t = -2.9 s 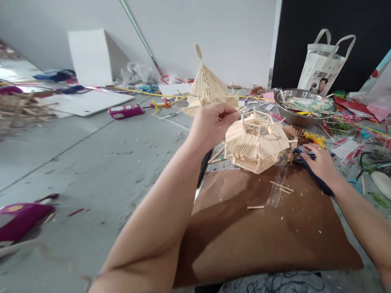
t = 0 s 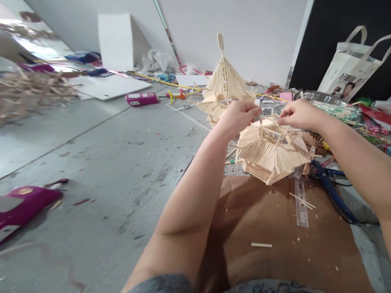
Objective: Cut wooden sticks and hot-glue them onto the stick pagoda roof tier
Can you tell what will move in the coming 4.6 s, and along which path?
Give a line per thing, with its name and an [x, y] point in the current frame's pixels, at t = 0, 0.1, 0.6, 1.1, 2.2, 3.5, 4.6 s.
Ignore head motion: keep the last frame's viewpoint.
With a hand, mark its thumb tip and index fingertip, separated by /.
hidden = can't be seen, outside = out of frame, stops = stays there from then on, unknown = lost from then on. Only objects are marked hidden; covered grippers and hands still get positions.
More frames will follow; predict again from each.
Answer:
hexagonal stick pagoda roof tier: [272, 150] [272, 150] [272, 150] [272, 150] [273, 150] [274, 162] [277, 188]
short wooden stick: hidden hidden [267, 117] [267, 117] [267, 117] [270, 120] [274, 145]
left hand: [258, 110]/[258, 117] [258, 112]/[259, 119] [258, 114]/[260, 120] [259, 115]/[260, 120] [259, 114]/[261, 120] [265, 116]/[271, 124] [265, 151]/[268, 152]
right hand: [279, 123]/[281, 125] [278, 123]/[279, 125] [274, 123]/[277, 125] [274, 124]/[276, 125] [276, 125]/[282, 128] [270, 116]/[278, 130] [277, 148]/[282, 156]

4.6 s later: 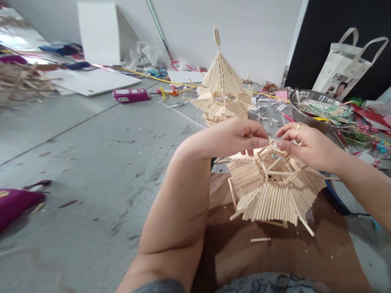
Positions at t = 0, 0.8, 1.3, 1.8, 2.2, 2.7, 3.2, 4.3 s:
short wooden stick: [272, 141] [275, 146] [276, 148] [279, 157] stops
left hand: [263, 147]/[267, 148] [272, 151]/[266, 159] [274, 158]/[270, 161] stops
right hand: [275, 143]/[279, 152] [273, 154]/[276, 163] [273, 155]/[277, 165] [282, 163]/[281, 164] stops

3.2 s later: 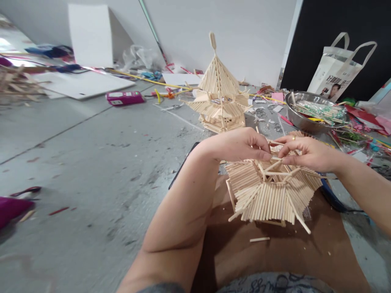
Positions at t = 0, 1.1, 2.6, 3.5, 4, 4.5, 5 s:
yellow hot glue gun: [328, 147] [328, 147] [328, 147] [325, 148] [357, 137] [338, 139] [299, 141]
short wooden stick: [276, 158] [276, 158] [272, 154] [274, 151] [266, 125] [257, 120] [257, 118]
left hand: [270, 159]/[267, 165] [271, 160]/[268, 164] [270, 152]/[261, 159] [270, 152]/[266, 156] [264, 137]/[258, 143] [259, 129]/[250, 138] [256, 127]/[247, 138]
right hand: [280, 164]/[278, 166] [280, 164]/[278, 163] [360, 169]/[359, 171] [326, 154]/[334, 160] [346, 146]/[348, 147] unknown

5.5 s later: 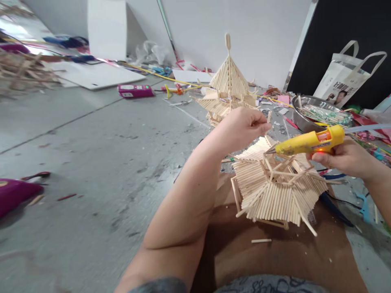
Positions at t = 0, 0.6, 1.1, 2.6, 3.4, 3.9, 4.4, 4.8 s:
yellow hot glue gun: [312, 142] outside outside [347, 151] [338, 150] [338, 150] [338, 150] [331, 151]
blue-handled cutters: [331, 202] [331, 202] [331, 202] [331, 202] [337, 168] [382, 166] [357, 196] [344, 213]
right hand: [310, 160]/[304, 155] outside outside [343, 146]/[341, 153] [328, 177]/[330, 176] [386, 182]/[387, 185] unknown

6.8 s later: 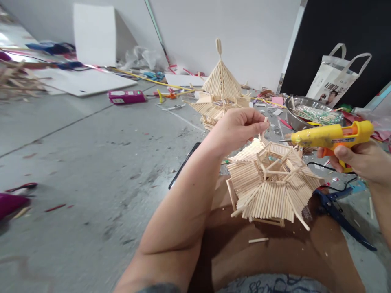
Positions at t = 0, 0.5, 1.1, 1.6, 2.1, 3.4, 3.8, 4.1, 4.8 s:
yellow hot glue gun: [333, 137] [311, 145] [298, 146] [298, 146] [299, 145] [316, 152] [315, 147] hidden hidden
short wooden stick: [266, 121] [266, 120] [264, 120] [264, 120] [264, 120] [268, 128] [276, 134] hidden hidden
left hand: [266, 127]/[262, 131] [267, 124]/[263, 131] [265, 124]/[261, 130] [265, 125]/[261, 131] [265, 125]/[261, 131] [268, 129]/[264, 136] [275, 138]/[267, 144] [276, 143]/[271, 147] [264, 131]/[261, 137]
right hand: [334, 150]/[323, 156] [311, 158]/[313, 165] [300, 160]/[307, 166] [299, 160]/[314, 168] [298, 161]/[313, 168] [318, 147]/[321, 157] [299, 143]/[291, 135] [280, 145]/[273, 141] [284, 159]/[287, 164]

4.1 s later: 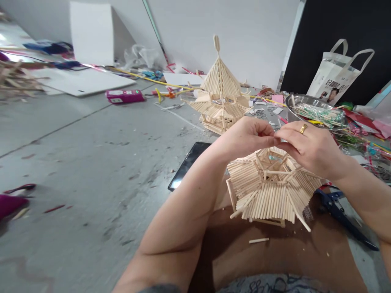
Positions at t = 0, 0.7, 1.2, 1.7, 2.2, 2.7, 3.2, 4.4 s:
short wooden stick: hidden hidden hidden hidden [274, 143] [273, 153] [275, 155] [279, 159]
left hand: [277, 142]/[272, 146] [264, 130]/[261, 136] [266, 137]/[261, 144] [267, 139]/[261, 148] [271, 144]/[268, 149] [270, 152]/[270, 157] [274, 156]/[273, 158] [276, 156]/[265, 162]
right hand: [280, 144]/[273, 139] [285, 158]/[288, 164] [281, 153]/[284, 162] [280, 153]/[283, 161] [279, 155]/[280, 161] [279, 156]/[279, 162] [280, 155]/[278, 162] [282, 167]/[276, 165]

